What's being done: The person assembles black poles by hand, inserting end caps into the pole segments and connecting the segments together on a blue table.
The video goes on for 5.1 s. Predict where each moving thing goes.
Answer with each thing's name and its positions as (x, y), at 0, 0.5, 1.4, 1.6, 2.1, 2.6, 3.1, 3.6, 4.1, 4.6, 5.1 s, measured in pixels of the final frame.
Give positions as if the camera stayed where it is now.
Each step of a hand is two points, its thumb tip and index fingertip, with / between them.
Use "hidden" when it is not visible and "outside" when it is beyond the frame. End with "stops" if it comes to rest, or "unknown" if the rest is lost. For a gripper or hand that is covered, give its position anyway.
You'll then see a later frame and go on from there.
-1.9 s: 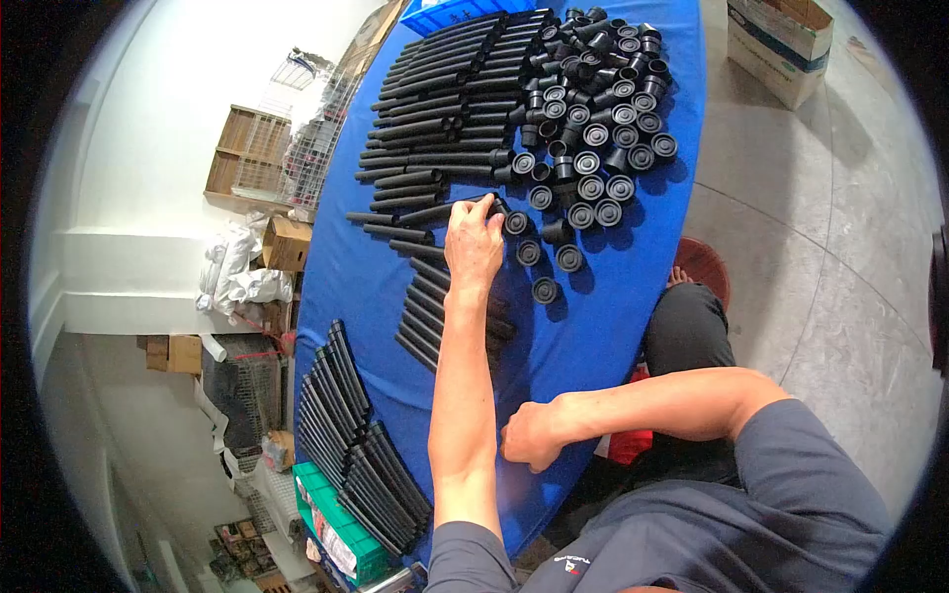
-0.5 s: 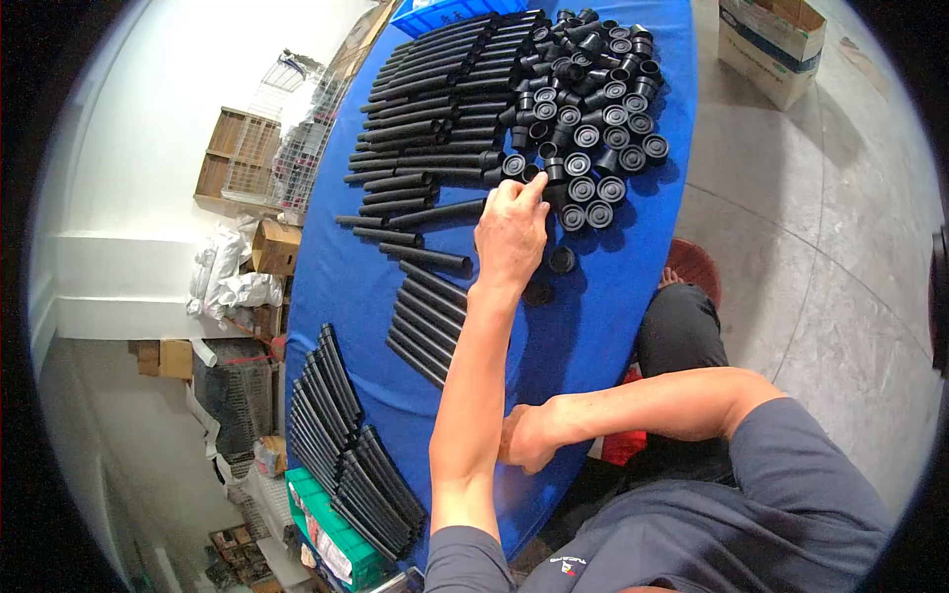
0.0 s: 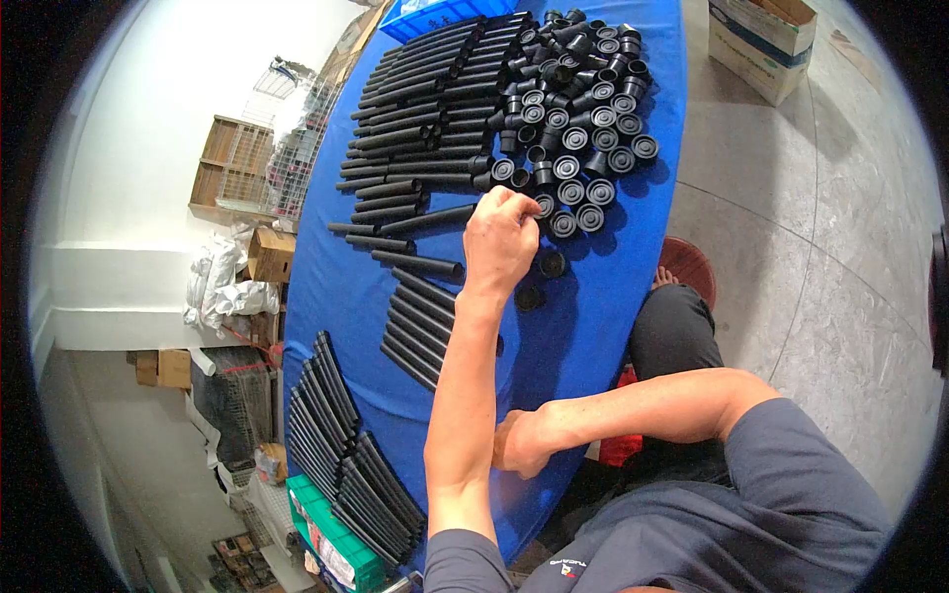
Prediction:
black pole segment: (408, 369) (408, 369) (408, 369) (408, 369) (408, 369) (408, 369) (408, 369) (408, 369) (408, 369) (408, 404) (465, 483)
black end cap: hidden hidden hidden hidden (475, 253) (475, 253) (462, 251) (407, 450) stops
left hand: (529, 215)/(533, 209) (546, 183)/(546, 170) (522, 187)/(519, 174) (532, 182)/(526, 172) (460, 195)/(453, 191) (507, 300)/(499, 291) (469, 255)/(454, 229) (411, 448)/(387, 437) (435, 434)/(410, 407) (426, 399)/(390, 398) (485, 503)/(467, 483)
right hand: (526, 464)/(504, 456) (526, 464)/(512, 459) (530, 464)/(512, 459) (528, 463)/(505, 458) (528, 462)/(517, 459) (528, 462)/(519, 455) (529, 464)/(519, 452) (526, 493)/(521, 470) (522, 486)/(517, 465) (519, 481)/(514, 461) (478, 487)/(447, 454)

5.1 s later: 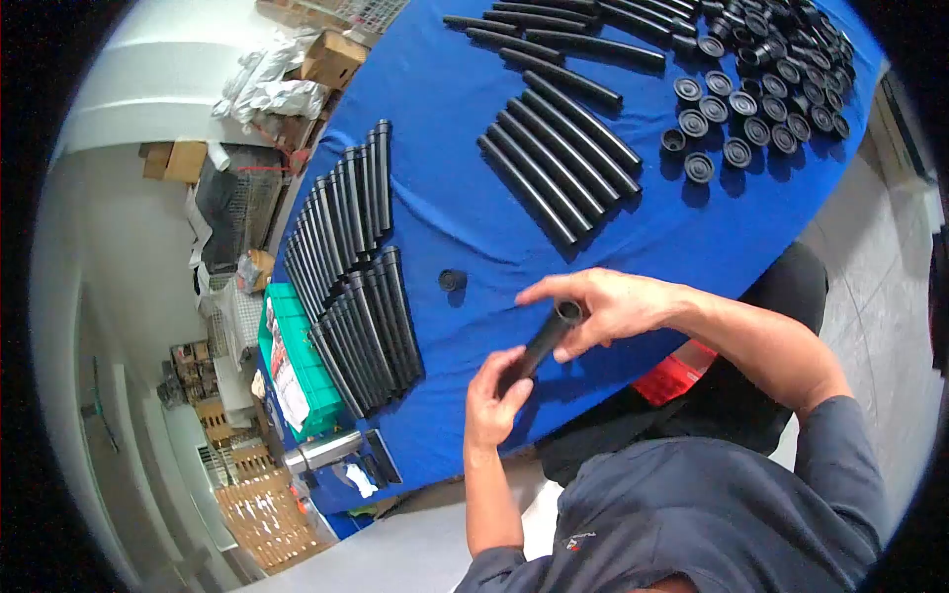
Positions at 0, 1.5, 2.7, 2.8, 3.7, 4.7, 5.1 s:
black pole segment: (537, 348) (516, 368) (550, 362) (547, 358) (516, 359) (550, 358) (543, 361)
left hand: (528, 382)/(515, 349) (492, 382)/(492, 359) (540, 388)/(521, 360) (539, 383)/(518, 358) (495, 377)/(506, 359) (545, 379)/(528, 354) (544, 378)/(525, 356)
right hand: (563, 359)/(526, 302) (567, 386)/(539, 351) (568, 377)/(536, 356) (564, 372)/(545, 353) (564, 367)/(539, 340) (559, 380)/(548, 349) (561, 363)/(545, 333)

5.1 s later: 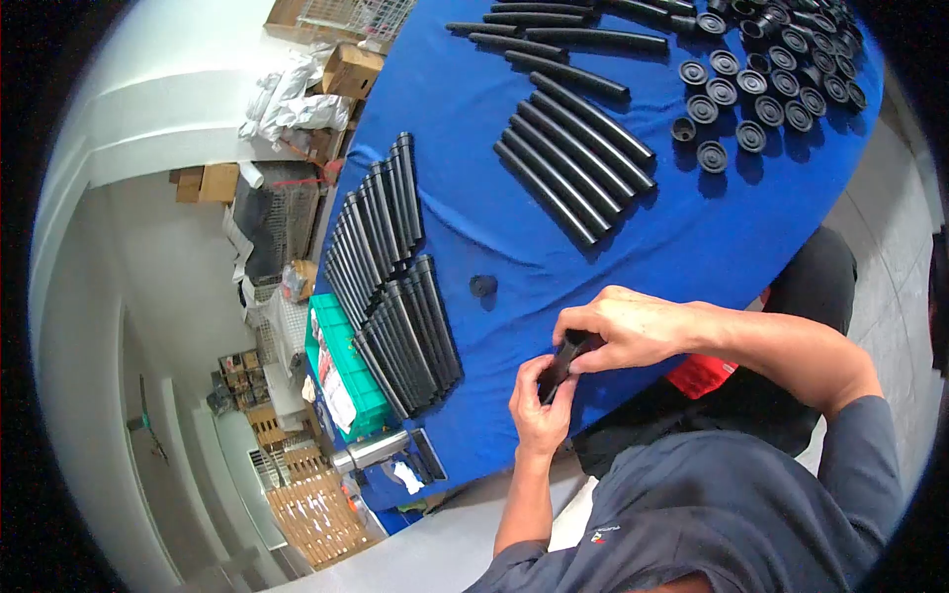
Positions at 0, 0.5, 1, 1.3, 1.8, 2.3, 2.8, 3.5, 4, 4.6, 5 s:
black pole segment: (560, 366) (535, 340) (518, 361) (518, 361) (524, 354) (523, 359) (525, 362) (493, 350) (486, 354) (487, 353) (489, 327)
black end cap: (483, 286) (483, 286) (485, 283) (559, 311) (579, 287) (568, 322) (569, 323) (573, 310) (567, 312) (569, 313) (575, 290)
left hand: (571, 378)/(551, 358) (543, 340)/(514, 319) (497, 287)/(476, 264) (573, 322)/(528, 290) (561, 339)/(532, 314) (539, 362)/(517, 350) (560, 393)/(570, 376) (527, 337)/(525, 317) (527, 335)/(524, 316) (527, 330)/(527, 312) (500, 317)/(499, 297)
right hand: (581, 366)/(565, 337) (591, 339)/(575, 303) (576, 330)/(566, 285) (564, 334)/(557, 292) (578, 305)/(574, 271) (570, 340)/(557, 315) (571, 342)/(554, 322) (573, 327)/(560, 301) (568, 329)/(553, 303) (571, 329)/(557, 305) (574, 315)/(567, 284)

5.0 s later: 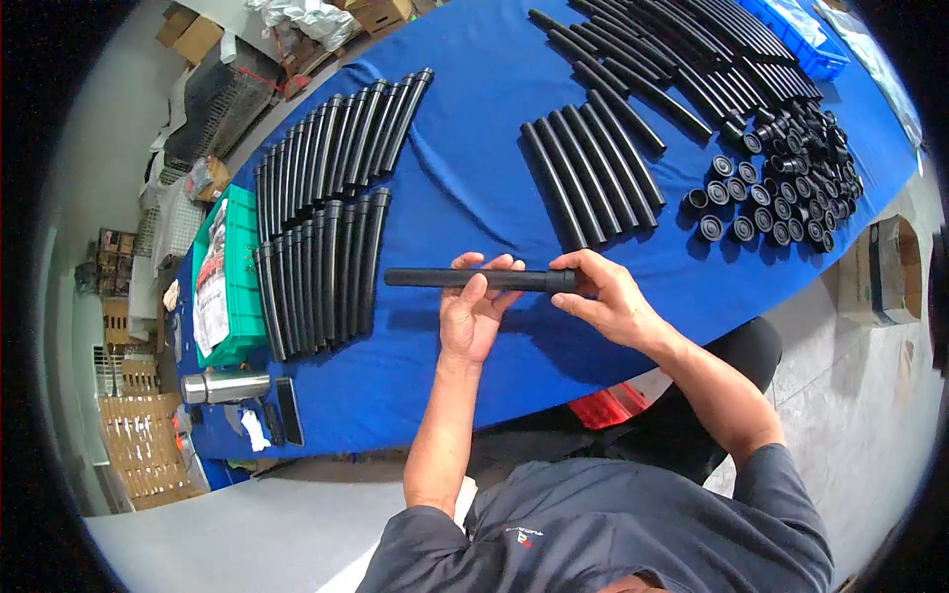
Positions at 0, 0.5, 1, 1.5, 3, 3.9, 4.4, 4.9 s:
black pole segment: (474, 279) (473, 284) (474, 285) (493, 285) (506, 282) stops
right hand: (557, 301)/(556, 271) (547, 307)/(548, 277) (547, 306)/(549, 277) (551, 312)/(551, 282) (551, 314)/(557, 290) stops

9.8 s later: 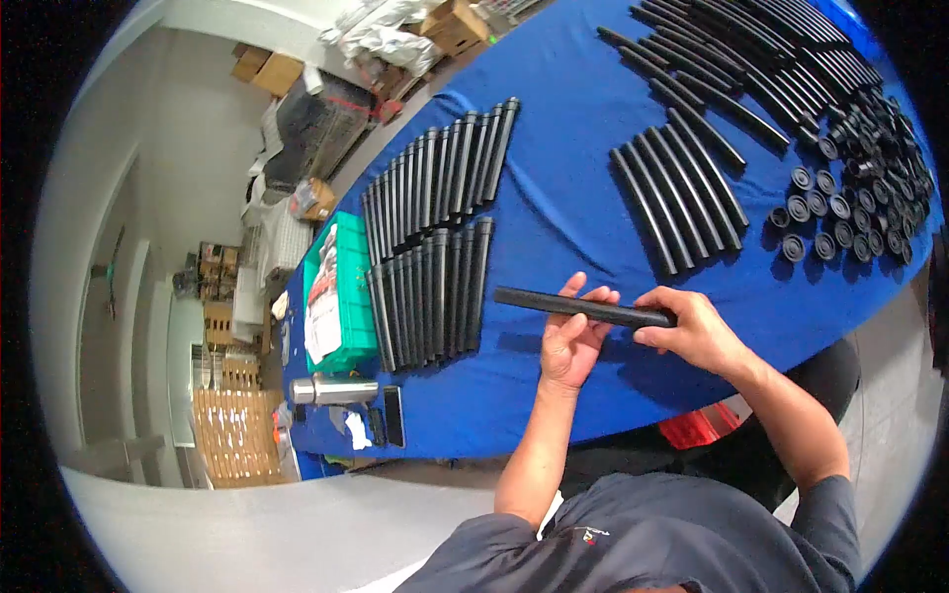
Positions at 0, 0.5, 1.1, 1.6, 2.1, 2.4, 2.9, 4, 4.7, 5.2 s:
left hand: (578, 316)/(577, 275) (581, 311)/(585, 293) stops
right hand: (640, 337)/(637, 317) (639, 325)/(639, 297) (634, 331)/(636, 304) (644, 334)/(646, 313) (644, 332)/(647, 312) (648, 333)/(649, 311) (648, 334)/(650, 311) (639, 323)/(645, 296) (645, 327)/(648, 307) (647, 334)/(646, 314)

